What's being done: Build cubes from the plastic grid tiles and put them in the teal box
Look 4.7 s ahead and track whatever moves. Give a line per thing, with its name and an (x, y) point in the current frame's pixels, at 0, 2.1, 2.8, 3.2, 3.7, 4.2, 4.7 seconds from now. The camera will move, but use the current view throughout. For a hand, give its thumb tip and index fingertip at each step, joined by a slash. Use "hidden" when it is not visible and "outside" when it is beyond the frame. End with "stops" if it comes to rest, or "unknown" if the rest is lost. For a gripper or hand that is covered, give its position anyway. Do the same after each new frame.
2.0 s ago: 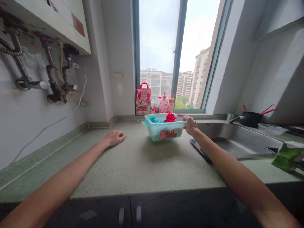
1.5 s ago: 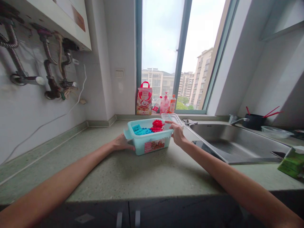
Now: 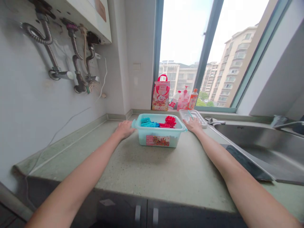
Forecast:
translucent white box lid: (192, 117) (158, 117) (160, 122) stops
left hand: (136, 128)/(134, 124) (129, 109)/(136, 104) (139, 116)/(144, 114) (139, 114)/(145, 113) (139, 116)/(145, 116) (139, 116)/(145, 116) unknown
right hand: (184, 119)/(189, 117) (176, 128)/(169, 110) (177, 119)/(171, 117) (178, 118)/(173, 118) (179, 119)/(173, 119) (179, 119)/(172, 118) (178, 120)/(173, 115)

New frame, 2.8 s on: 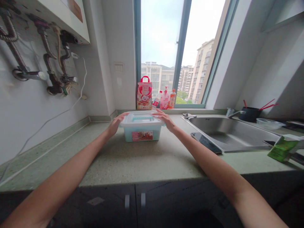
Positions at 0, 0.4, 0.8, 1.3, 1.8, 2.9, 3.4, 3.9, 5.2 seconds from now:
right hand: (158, 116)/(152, 115) (159, 115)/(155, 116) (159, 116)/(155, 117) (160, 117)/(154, 116) (159, 117)/(154, 113) (164, 113)/(159, 107) (159, 115)/(153, 110) (157, 118)/(151, 114) (157, 116)/(155, 120)

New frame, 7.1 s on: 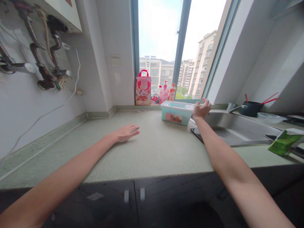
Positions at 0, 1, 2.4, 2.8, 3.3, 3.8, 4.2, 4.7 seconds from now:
teal plastic box: (177, 115) (177, 115) hidden (177, 115) (170, 117) (150, 121) (138, 127) (140, 130)
translucent white box lid: (179, 106) (179, 106) hidden (178, 106) (170, 107) (150, 111) (137, 115) (140, 117)
left hand: (139, 133)/(140, 128) (141, 137)/(140, 128) (140, 136)/(140, 128) (140, 136)/(140, 128) (138, 132)/(139, 125) (125, 115)/(128, 111) (120, 113)/(121, 108) (121, 115)/(125, 109)
right hand: (198, 104)/(201, 99) (145, 132)/(143, 128) unknown

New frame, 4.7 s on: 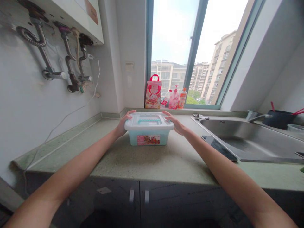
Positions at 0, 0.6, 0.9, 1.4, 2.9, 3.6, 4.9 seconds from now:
left hand: (132, 117)/(135, 112) (132, 117)/(135, 112) (129, 118)/(135, 112) (130, 117)/(135, 112) (130, 120)/(134, 118) (130, 120)/(132, 123) (129, 114)/(136, 118)
right hand: (165, 118)/(161, 112) (165, 118)/(161, 112) (165, 118)/(161, 112) (168, 119)/(161, 113) (166, 123)/(161, 119) (169, 121)/(164, 113) (171, 116)/(167, 107)

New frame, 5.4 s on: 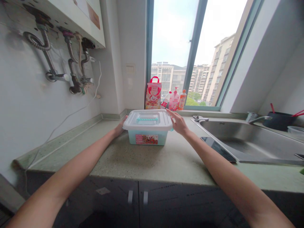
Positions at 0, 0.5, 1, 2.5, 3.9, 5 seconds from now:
translucent white box lid: (147, 119) (146, 119) (185, 90) (182, 114) stops
right hand: (170, 118)/(166, 109) (170, 115)/(165, 113) (190, 104)/(193, 104) (184, 119)/(186, 115) (187, 122)/(188, 119) (185, 122)/(187, 121)

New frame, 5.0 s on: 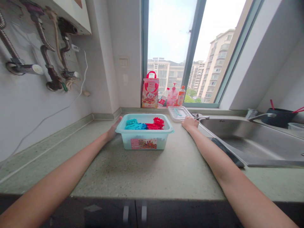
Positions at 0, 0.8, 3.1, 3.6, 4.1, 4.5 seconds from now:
teal plastic box: (144, 132) (144, 132) (146, 130) (146, 118) (151, 120) (155, 119)
left hand: (123, 116)/(133, 124) (123, 116)/(134, 122) (145, 137)/(143, 130) (139, 127)/(133, 119) (140, 131)/(135, 124) (142, 127)/(140, 112)
right hand: (185, 121)/(187, 119) (184, 122)/(185, 121) (160, 133)/(155, 127) (166, 118)/(158, 122) (162, 122)/(147, 126) (170, 116)/(150, 122)

